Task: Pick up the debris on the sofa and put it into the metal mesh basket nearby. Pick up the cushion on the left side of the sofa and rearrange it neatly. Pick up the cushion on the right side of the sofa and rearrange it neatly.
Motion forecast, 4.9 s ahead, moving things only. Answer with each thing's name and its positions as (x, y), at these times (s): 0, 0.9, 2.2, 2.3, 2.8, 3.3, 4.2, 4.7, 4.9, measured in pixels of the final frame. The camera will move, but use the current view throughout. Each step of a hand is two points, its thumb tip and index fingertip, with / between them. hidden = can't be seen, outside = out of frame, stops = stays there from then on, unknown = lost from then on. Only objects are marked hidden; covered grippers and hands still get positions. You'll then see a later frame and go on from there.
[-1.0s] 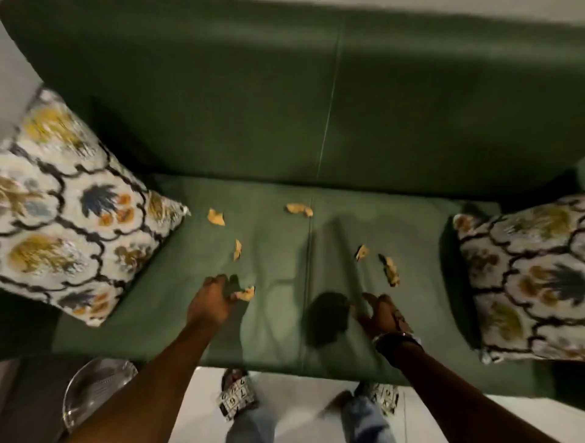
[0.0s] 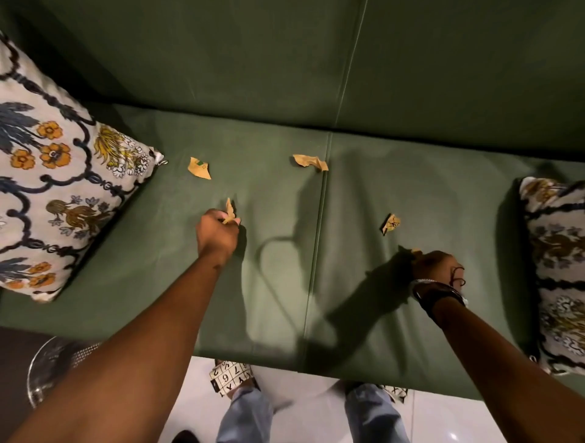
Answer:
yellow peel scrap: (311, 162) hidden (210, 214) (160, 262) (31, 379) hidden hidden hidden hidden
yellow peel scrap: (390, 224) hidden (237, 178) hidden hidden hidden hidden hidden hidden
floral patterned cushion: (50, 174) (50, 174) (50, 174) (50, 174) (50, 174) (50, 174) (159, 52) (219, 157) (219, 157)
left hand: (238, 220)/(230, 220) (35, 412)/(40, 397) (206, 224)/(208, 224) (156, 275)/(159, 273) (38, 385)/(42, 386) outside (23, 73)/(7, 34) (352, 191)/(326, 168) outside/(548, 183)
right hand: (421, 254)/(420, 267) (67, 385)/(63, 378) (238, 178)/(247, 156) (199, 168)/(211, 152) (126, 263)/(124, 269) outside (139, 105)/(181, 75) (442, 258)/(476, 260) outside

